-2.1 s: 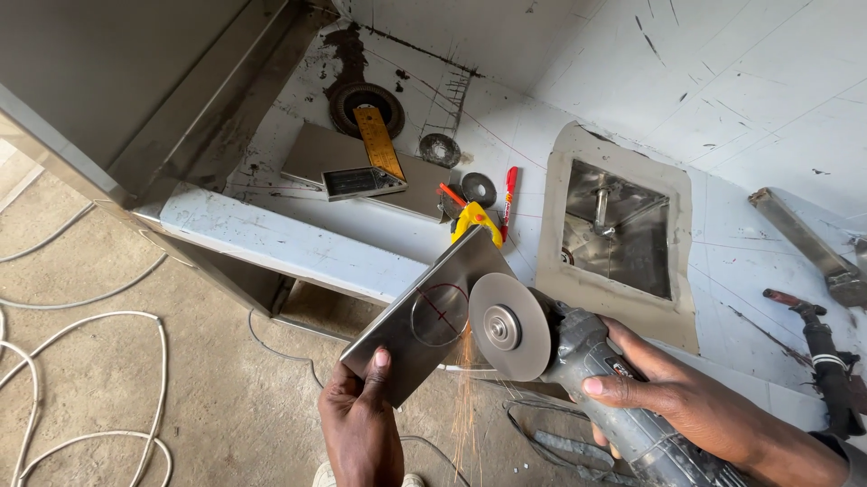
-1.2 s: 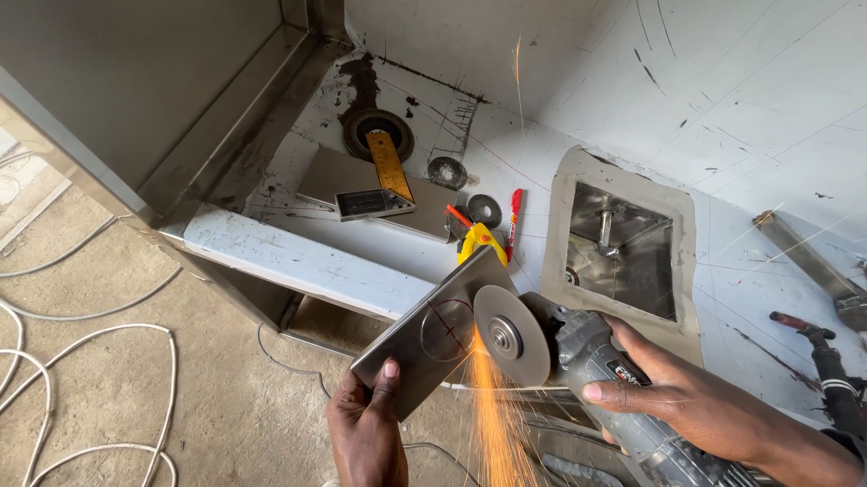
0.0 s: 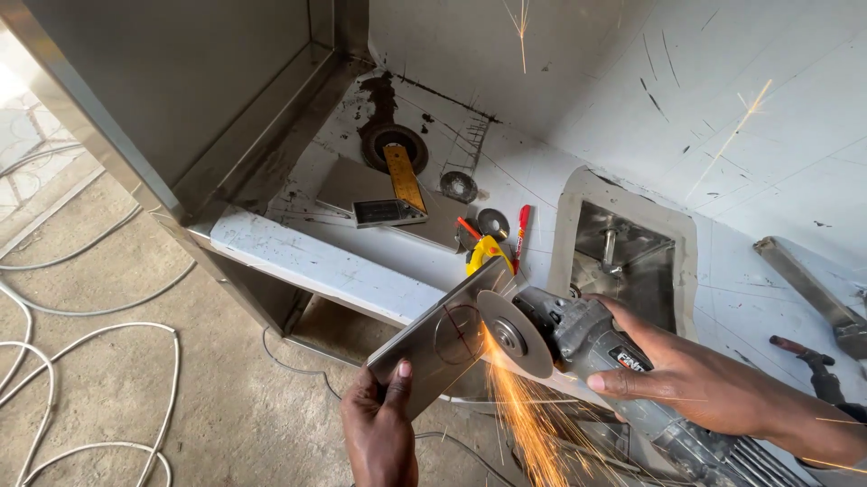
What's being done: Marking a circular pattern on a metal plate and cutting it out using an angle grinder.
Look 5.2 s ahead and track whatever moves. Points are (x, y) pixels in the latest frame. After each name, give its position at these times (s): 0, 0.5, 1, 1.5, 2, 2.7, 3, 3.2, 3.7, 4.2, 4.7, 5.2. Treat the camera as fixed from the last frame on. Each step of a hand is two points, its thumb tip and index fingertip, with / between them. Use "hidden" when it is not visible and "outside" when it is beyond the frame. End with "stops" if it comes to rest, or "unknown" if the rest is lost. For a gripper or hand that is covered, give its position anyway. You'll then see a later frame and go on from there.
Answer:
steel plate with marked circle: (443, 338) (442, 339) (443, 338) (444, 339) (438, 345) (435, 292) (442, 269) (450, 266) (447, 263) stops
grey angle grinder: (618, 368) (620, 358) (619, 353) (620, 350) (657, 404) (617, 435) (565, 434) (545, 426) (530, 419) (536, 415) (552, 404) (566, 396)
left hand: (408, 364)/(409, 344) (410, 364)/(411, 347) (411, 363)/(414, 345) (410, 363)/(418, 355) (381, 354)/(379, 344) (415, 277)/(421, 255) (428, 250)/(432, 234) (436, 250)/(444, 237) (435, 245)/(435, 241) (427, 246)/(427, 244) stops
right hand: (594, 375)/(602, 293) (596, 372)/(591, 280) (596, 366)/(582, 270) (594, 367)/(584, 263) (629, 422)/(625, 333) (578, 413)/(561, 345) (556, 432)/(533, 369) (552, 429)/(525, 378) (542, 421)/(518, 375) (540, 417)/(517, 370) (545, 402)/(525, 351) (543, 384)/(535, 320)

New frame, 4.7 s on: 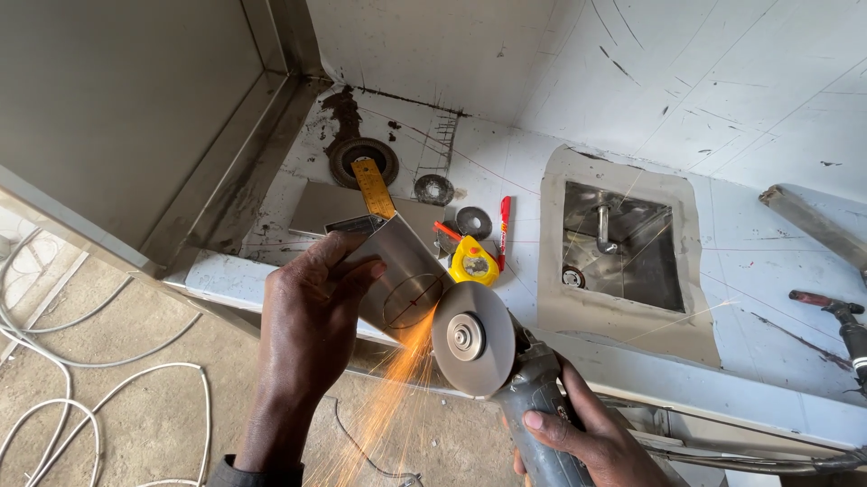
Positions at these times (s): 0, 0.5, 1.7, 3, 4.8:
steel plate with marked circle: (398, 280) (397, 280) (400, 288) (399, 296) (403, 347)
grey angle grinder: (538, 407) (545, 400) (557, 386) (570, 359) hidden
left hand: (378, 268)/(379, 260) (378, 265)/(382, 262) (383, 261)/(390, 251) (380, 259)/(389, 259) (393, 422)/(340, 391)
right hand: (527, 407)/(509, 353) (514, 393)/(511, 321) (535, 388)/(545, 295) (550, 373)/(555, 269) unknown

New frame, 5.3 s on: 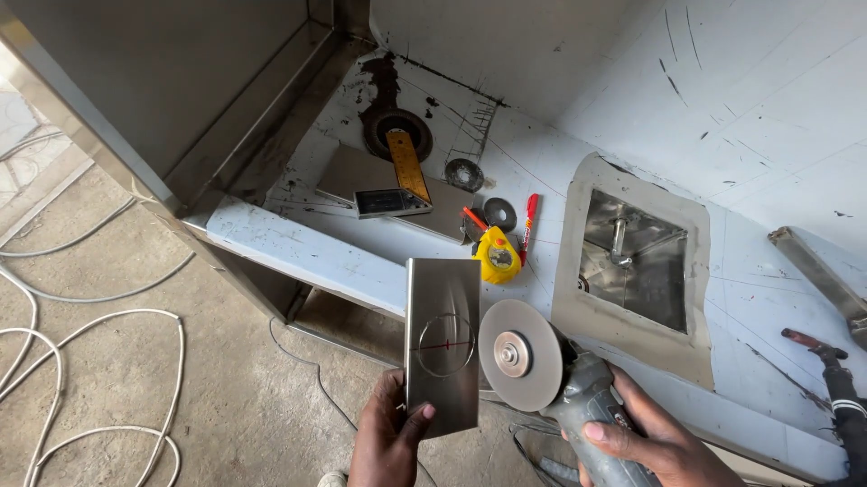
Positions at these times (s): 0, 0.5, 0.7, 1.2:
grey angle grinder: (593, 417) (584, 411) (581, 407) (584, 395)
right hand: (588, 421)/(568, 345) (575, 412)/(562, 342) (564, 407)/(556, 332) (557, 396)/(554, 315)

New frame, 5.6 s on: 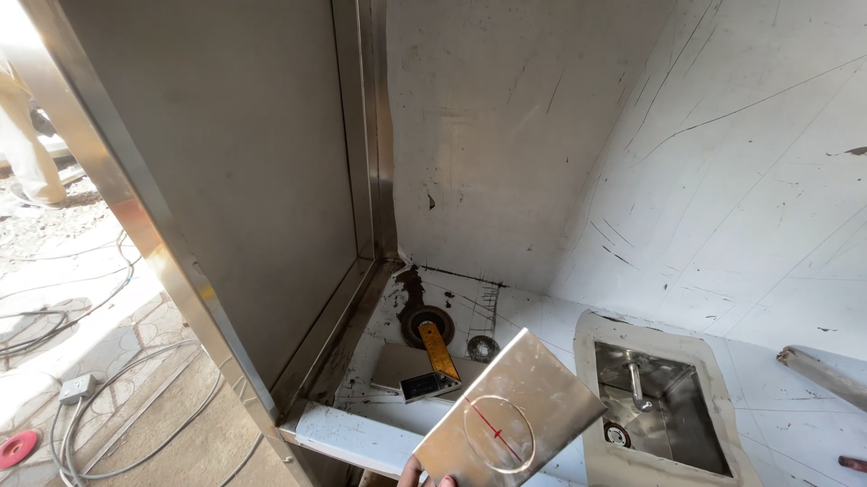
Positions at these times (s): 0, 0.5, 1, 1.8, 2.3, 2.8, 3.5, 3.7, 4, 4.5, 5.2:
steel plate with marked circle: hidden (475, 361) (482, 424) (484, 453) stops
grey angle grinder: hidden hidden outside outside outside outside outside outside (626, 482) outside outside

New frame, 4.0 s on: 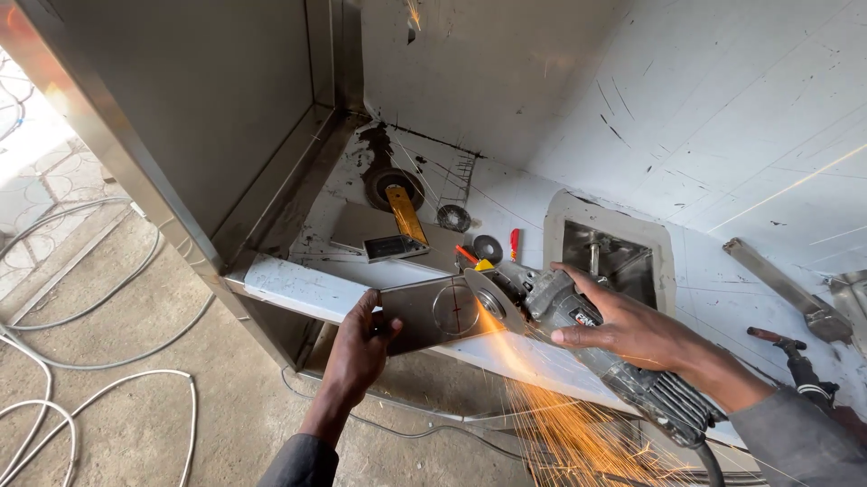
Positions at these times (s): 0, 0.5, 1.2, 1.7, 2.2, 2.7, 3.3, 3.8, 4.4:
grey angle grinder: (588, 333) (590, 362) (562, 404) (560, 402) (566, 395) (573, 383) (579, 357) (588, 334) (594, 348)
left hand: (399, 319)/(401, 312) (395, 333)/(391, 325) (400, 334)/(394, 318) (400, 337)/(398, 332) stops
right hand: (555, 334)/(556, 260) (577, 353)/(581, 303) (554, 387)/(540, 375) (552, 386)/(539, 373) (553, 378)/(543, 360) (555, 369)/(561, 328) (560, 351)/(582, 296) (559, 336)/(556, 262) (580, 348)/(580, 285)

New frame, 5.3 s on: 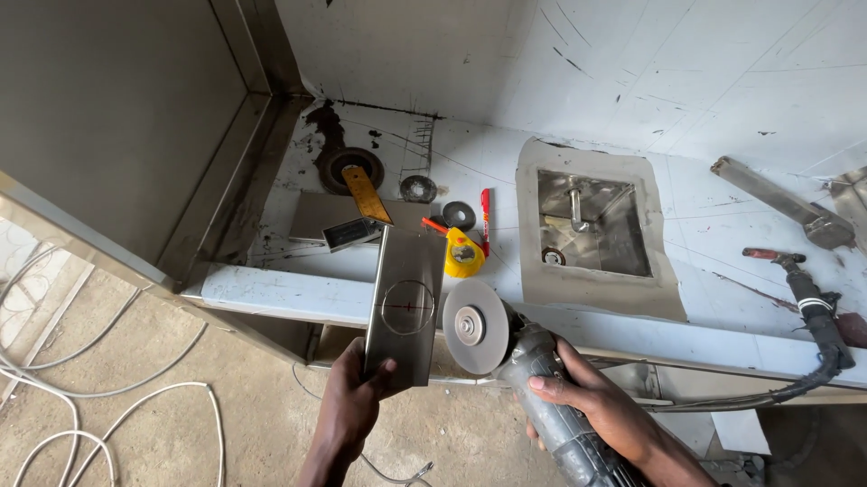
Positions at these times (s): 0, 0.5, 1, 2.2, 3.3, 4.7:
steel plate with marked circle: (406, 307) (406, 308) (409, 308) (408, 311) (427, 320) (397, 289)
grey angle grinder: (547, 392) (534, 380) (536, 372) (543, 335) (633, 370) (544, 356)
left hand: (396, 364)/(398, 343) (394, 362)/(399, 347) (392, 365)/(398, 352) (393, 367)/(399, 351) (409, 347)/(394, 347) (355, 302)/(356, 301)
right hand: (532, 382)/(516, 347) (517, 370)/(505, 346) (516, 363)/(525, 315) (517, 341)/(519, 258) (626, 364)/(596, 327) (530, 350)/(518, 320)

